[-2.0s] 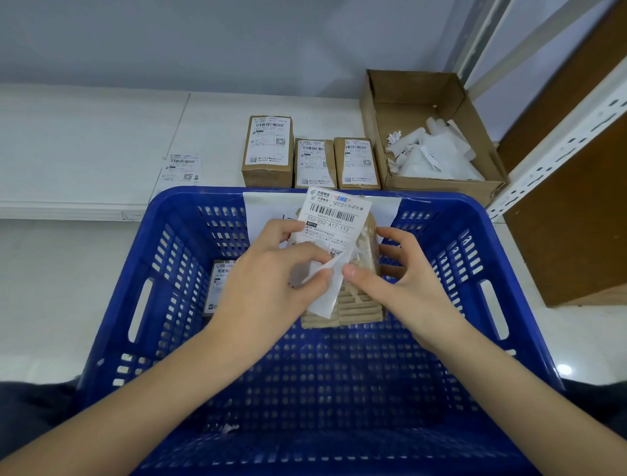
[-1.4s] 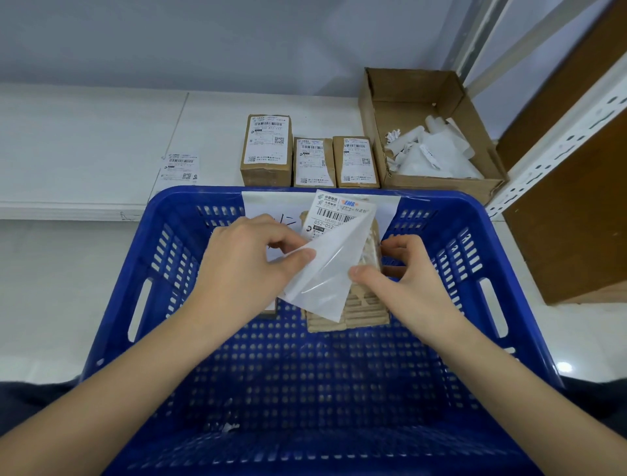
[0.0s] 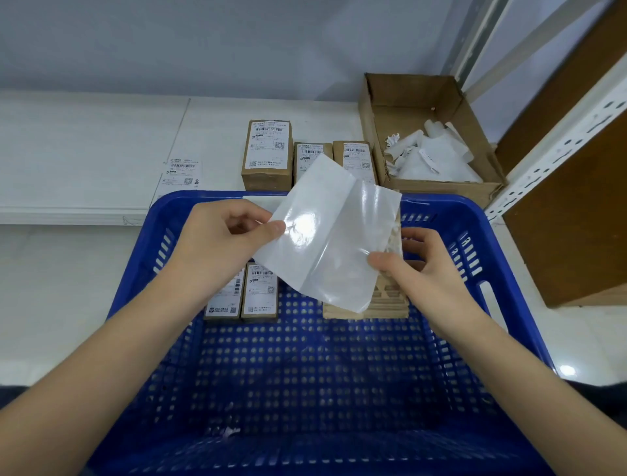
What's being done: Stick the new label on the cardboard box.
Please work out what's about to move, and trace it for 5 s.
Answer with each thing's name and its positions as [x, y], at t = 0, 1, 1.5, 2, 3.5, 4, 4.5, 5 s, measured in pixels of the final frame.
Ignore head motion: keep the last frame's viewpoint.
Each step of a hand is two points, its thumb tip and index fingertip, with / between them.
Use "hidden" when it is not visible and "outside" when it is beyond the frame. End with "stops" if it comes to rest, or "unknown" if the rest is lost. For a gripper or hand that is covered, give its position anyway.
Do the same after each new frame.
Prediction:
white shipping label: [304, 222] [287, 178] [330, 213] [330, 206] [299, 181] [312, 188] [318, 189] [365, 128]
glossy label backing paper: [353, 247] [353, 246] [328, 286] [326, 288] [327, 260] [342, 267] [372, 242] [435, 153]
small worn cardboard box: [386, 280] [391, 266] [373, 288] [367, 300] [289, 260] [298, 266] [323, 258] [362, 194]
left hand: [283, 220]/[282, 221] [264, 198]/[262, 197] [308, 228]/[317, 240] [306, 221]/[316, 228] [279, 195]/[276, 199] [289, 201]/[285, 203] [299, 200]/[292, 202] [351, 132]/[331, 138]
right hand: [371, 248]/[397, 222] [375, 245]/[399, 225] [357, 258]/[374, 235] [354, 266]/[354, 239] [338, 293]/[337, 286] [347, 287]/[347, 263] [385, 245]/[380, 233] [452, 152]/[458, 142]

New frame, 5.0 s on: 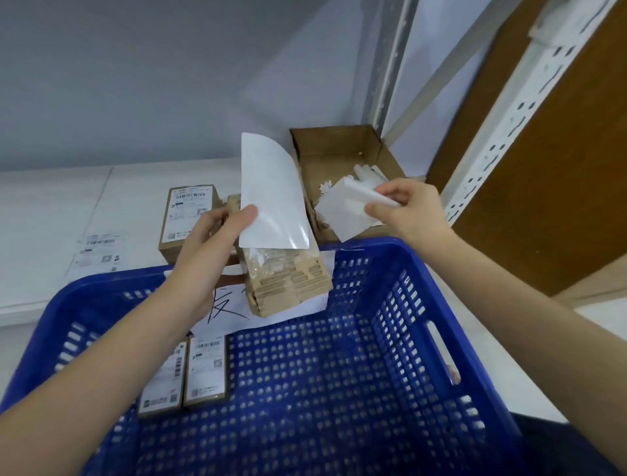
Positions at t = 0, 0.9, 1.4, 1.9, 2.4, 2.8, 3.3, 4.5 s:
white shipping label: [272, 194] [302, 211] [275, 238] [224, 268] [224, 280] [224, 283] [203, 278] [212, 324]
glossy label backing paper: [351, 207] [353, 203] [367, 198] stops
small worn cardboard box: [280, 260] [308, 266] [281, 302] [232, 353] [227, 359] [225, 362] [248, 332] [245, 349]
left hand: [253, 203]/[243, 206] [284, 221]/[279, 218] [253, 252]/[251, 245] [195, 292]/[211, 286] [191, 300]/[208, 291] [193, 299]/[214, 296] [181, 289]/[201, 289] [234, 351]/[223, 338]
right hand: [365, 205]/[369, 195] [367, 204]/[364, 194] [342, 221]/[335, 211] [252, 352]/[262, 307] [246, 374]/[252, 300] [248, 376]/[253, 301] [267, 320]/[279, 287] [246, 349]/[245, 295]

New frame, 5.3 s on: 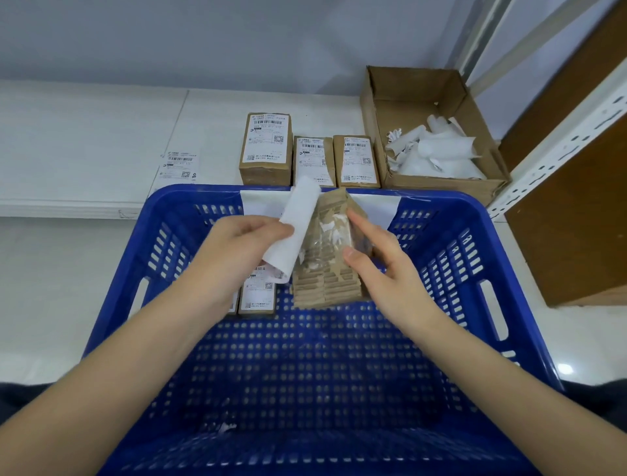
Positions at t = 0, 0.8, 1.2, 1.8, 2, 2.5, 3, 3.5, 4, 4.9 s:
white shipping label: [292, 228] [281, 246] [297, 236] [280, 226] [306, 229] [311, 242] [311, 242] [314, 245] [316, 248] [317, 252]
small worn cardboard box: [330, 250] [330, 253] [334, 258] [333, 253] [342, 255] [321, 253] [314, 251] [317, 251] [318, 254] [318, 257]
left hand: [291, 226]/[299, 230] [314, 207]/[298, 232] [273, 218]/[272, 196] [263, 223]/[279, 227] [281, 230]/[293, 232] [289, 236]/[295, 238] [288, 236]/[292, 239] [289, 237]/[293, 241] [291, 241]/[295, 244] [291, 241]/[293, 248]
right hand: [345, 247]/[348, 209] [348, 246]/[353, 209] [347, 246]/[351, 210] [353, 246]/[356, 212] [351, 244]/[352, 213] [346, 251]/[345, 217] [337, 254]/[346, 263] [342, 265]/[345, 268] [343, 267]/[352, 276] [340, 275]/[354, 281]

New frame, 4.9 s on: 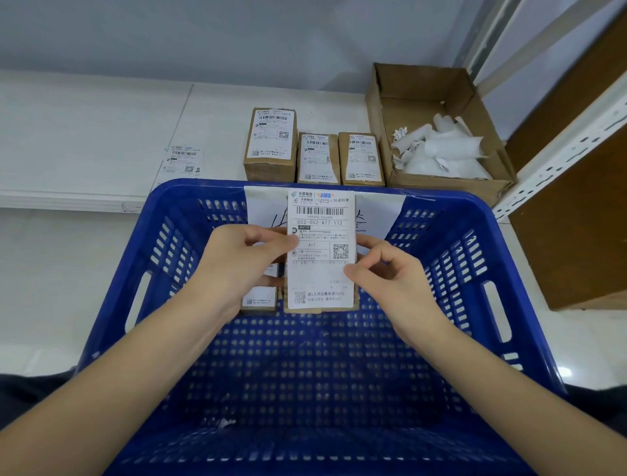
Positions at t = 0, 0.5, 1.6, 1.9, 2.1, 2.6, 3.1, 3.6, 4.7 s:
white shipping label: [321, 249] [319, 249] [330, 268] [330, 277] [333, 284] [329, 249] [326, 254] [326, 261] [345, 236]
small worn cardboard box: [322, 254] [321, 254] [330, 271] [330, 280] [333, 286] [332, 253] [328, 257] [330, 264] [345, 244]
left hand: [295, 238]/[298, 245] [293, 240]/[297, 246] [304, 254]/[307, 258] [308, 262]/[309, 266] [309, 267]/[310, 272] [297, 238]/[301, 243] [304, 237]/[262, 239] [334, 260]/[326, 209] [351, 292]/[348, 278]
right hand: [344, 273]/[358, 280] [345, 272]/[368, 272] [351, 268]/[367, 225] [357, 238]/[374, 243] [367, 231]/[378, 250] [351, 243]/[356, 225] [346, 253]/[361, 221] [338, 260]/[353, 230] [369, 231]/[358, 236]

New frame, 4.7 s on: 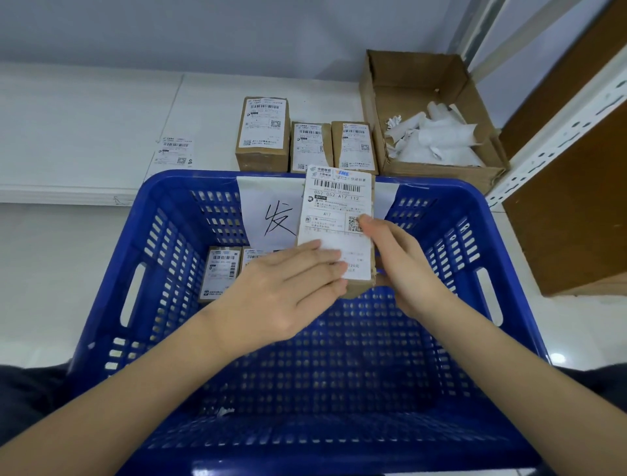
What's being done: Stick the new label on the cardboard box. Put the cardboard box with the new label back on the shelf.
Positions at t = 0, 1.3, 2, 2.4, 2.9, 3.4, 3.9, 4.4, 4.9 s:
white shipping label: [336, 223] [271, 192] [176, 78] [182, 94] [192, 99] [200, 112] [258, 234] [299, 280] [298, 288]
small worn cardboard box: [337, 232] [274, 199] [181, 90] [185, 100] [194, 105] [203, 118] [261, 240] [299, 284] [297, 291]
small labeled cardboard box: [264, 127] [264, 127] [255, 124] [261, 125] [262, 127] [262, 112] [313, 242] [347, 286] [334, 301]
left hand: [342, 278]/[340, 264] [306, 231]/[239, 156] [207, 123]/[137, 51] [209, 131]/[149, 71] [217, 136]/[162, 77] [233, 148]/[169, 92] [288, 262]/[237, 221] [321, 302]/[281, 269] [320, 309]/[283, 277]
right hand: [360, 218]/[351, 223] [288, 203]/[298, 188] [245, 125]/[268, 109] [231, 117]/[263, 99] [231, 135]/[264, 112] [232, 137]/[264, 98] [293, 269]/[320, 232] [326, 304]/[353, 279] [318, 319]/[342, 294]

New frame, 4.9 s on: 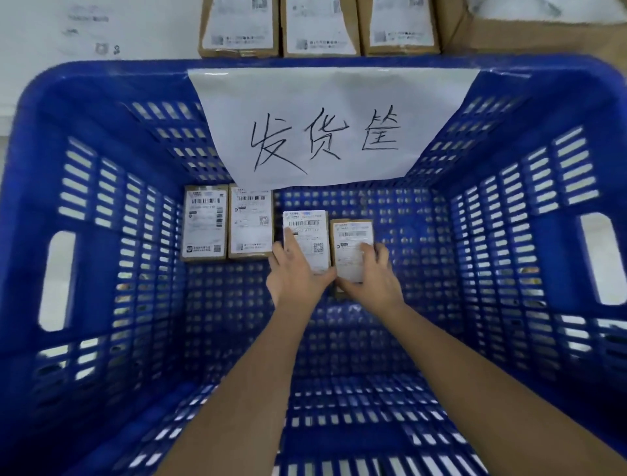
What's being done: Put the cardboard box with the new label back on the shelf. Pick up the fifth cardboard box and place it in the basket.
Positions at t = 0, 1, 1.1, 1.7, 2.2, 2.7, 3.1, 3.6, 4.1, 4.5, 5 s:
white shipping label: [306, 240] [293, 215] stops
small worn cardboard box: [306, 244] [294, 218] stops
small labeled cardboard box: [354, 252] [339, 217] stops
small labeled cardboard box: [240, 20] [240, 20] [240, 20] [240, 20] [240, 20] [240, 20] [245, 4] [209, 6] [211, 7] outside outside
small labeled cardboard box: [320, 22] [320, 22] [320, 22] [320, 22] [320, 22] [320, 22] [319, 6] [314, 10] [305, 9] outside outside
left hand: [336, 266]/[285, 226] [297, 242]/[301, 196] [298, 244]/[301, 196] [280, 207]/[265, 147] [213, 44]/outside [228, 23]/outside [253, 19]/outside [216, 14]/[183, 0] [248, 26]/outside [232, 3]/outside outside
right hand: [334, 277]/[363, 243] [351, 255]/[321, 219] [347, 251]/[323, 218] [346, 204]/[338, 156] [319, 35]/outside [277, 9]/outside [261, 17]/outside [271, 30]/outside [267, 43]/outside outside outside

